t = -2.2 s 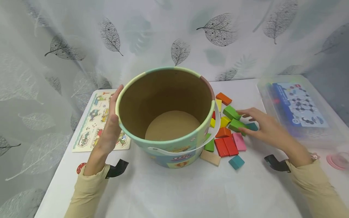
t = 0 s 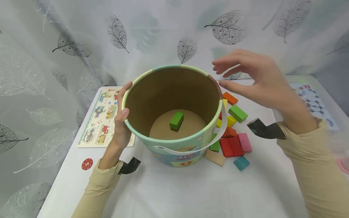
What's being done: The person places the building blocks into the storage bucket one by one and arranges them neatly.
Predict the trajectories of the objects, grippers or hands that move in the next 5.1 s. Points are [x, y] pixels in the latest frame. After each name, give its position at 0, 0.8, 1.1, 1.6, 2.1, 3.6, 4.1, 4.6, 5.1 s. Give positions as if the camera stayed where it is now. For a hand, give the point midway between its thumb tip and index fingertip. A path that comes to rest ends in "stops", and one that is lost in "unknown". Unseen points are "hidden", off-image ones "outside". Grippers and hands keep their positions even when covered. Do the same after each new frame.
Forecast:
green rectangular block: [238, 113] [238, 112] [241, 110] [243, 65] [198, 89] hidden hidden hidden hidden
orange rectangular block: [230, 98] [230, 98] [230, 98] [230, 98] [230, 98] [231, 97] [232, 57] [168, 135] [168, 135]
right hand: [221, 77] [238, 112] [242, 109] [244, 67] [203, 77] [233, 97] [235, 59] [211, 71] [229, 78]

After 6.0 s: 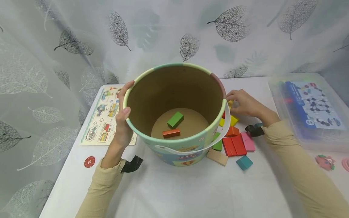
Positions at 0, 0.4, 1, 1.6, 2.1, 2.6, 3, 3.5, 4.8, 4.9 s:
pale yellow rectangular block: [230, 104] [236, 108] [248, 89] [204, 84] [189, 127] stops
yellow triangular block: [234, 121] [234, 121] [234, 121] [234, 121] [234, 121] [234, 121] [234, 121] [235, 121] [195, 81] [194, 82]
right hand: [229, 108] [234, 110] [244, 89] [204, 84] [206, 86] [235, 101] [234, 120] [236, 122] [204, 82] [203, 83]

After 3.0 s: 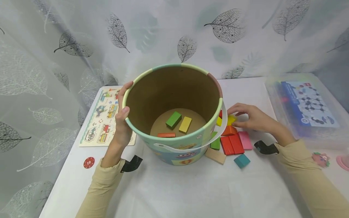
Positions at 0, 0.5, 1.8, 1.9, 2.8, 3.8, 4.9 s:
yellow triangular block: [231, 120] [232, 120] [192, 81] [191, 82] [167, 118] stops
small red block: [221, 114] [221, 114] [221, 114] [221, 114] [221, 114] [229, 108] [197, 93]
right hand: [231, 120] [233, 121] [200, 82] [199, 83] [223, 99] [227, 109] [206, 73]

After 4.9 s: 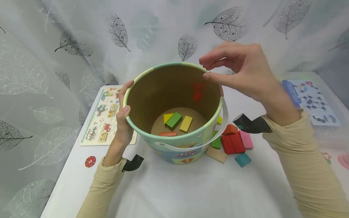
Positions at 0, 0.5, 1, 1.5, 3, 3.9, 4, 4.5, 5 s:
yellow cube block: [220, 120] [220, 120] [220, 120] [220, 119] [198, 112] hidden hidden hidden hidden
right hand: [207, 71] [234, 73] [221, 116] [220, 118] [205, 85] [258, 117] [258, 121] [257, 125] [254, 121]

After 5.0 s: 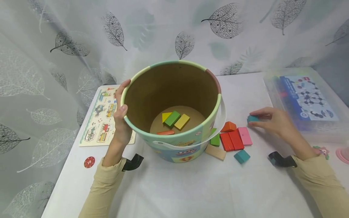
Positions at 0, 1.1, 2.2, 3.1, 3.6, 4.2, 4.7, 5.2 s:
teal cube block: [253, 120] [194, 80] hidden hidden hidden hidden hidden hidden
pink rectangular block: [245, 136] [245, 136] [245, 136] [249, 138] [254, 120] [214, 80] [201, 79] [177, 110]
right hand: [251, 118] [194, 83] [247, 120] [244, 139] [252, 120] [218, 81] [202, 81] [227, 79]

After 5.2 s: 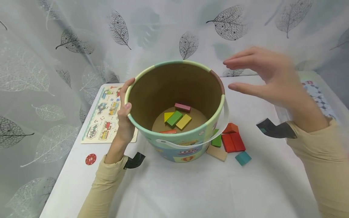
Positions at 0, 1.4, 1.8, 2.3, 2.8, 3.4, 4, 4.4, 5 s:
orange triangular block: [231, 128] [247, 95] [217, 71] [199, 79] [199, 119] stops
teal triangular block: [243, 159] [243, 159] [243, 159] [243, 159] [243, 159] [243, 159] [245, 159] [247, 133] [213, 69]
right hand: [232, 79] [252, 95] [228, 72] [204, 78] [221, 81] [243, 149] [243, 162] [252, 134] [220, 69]

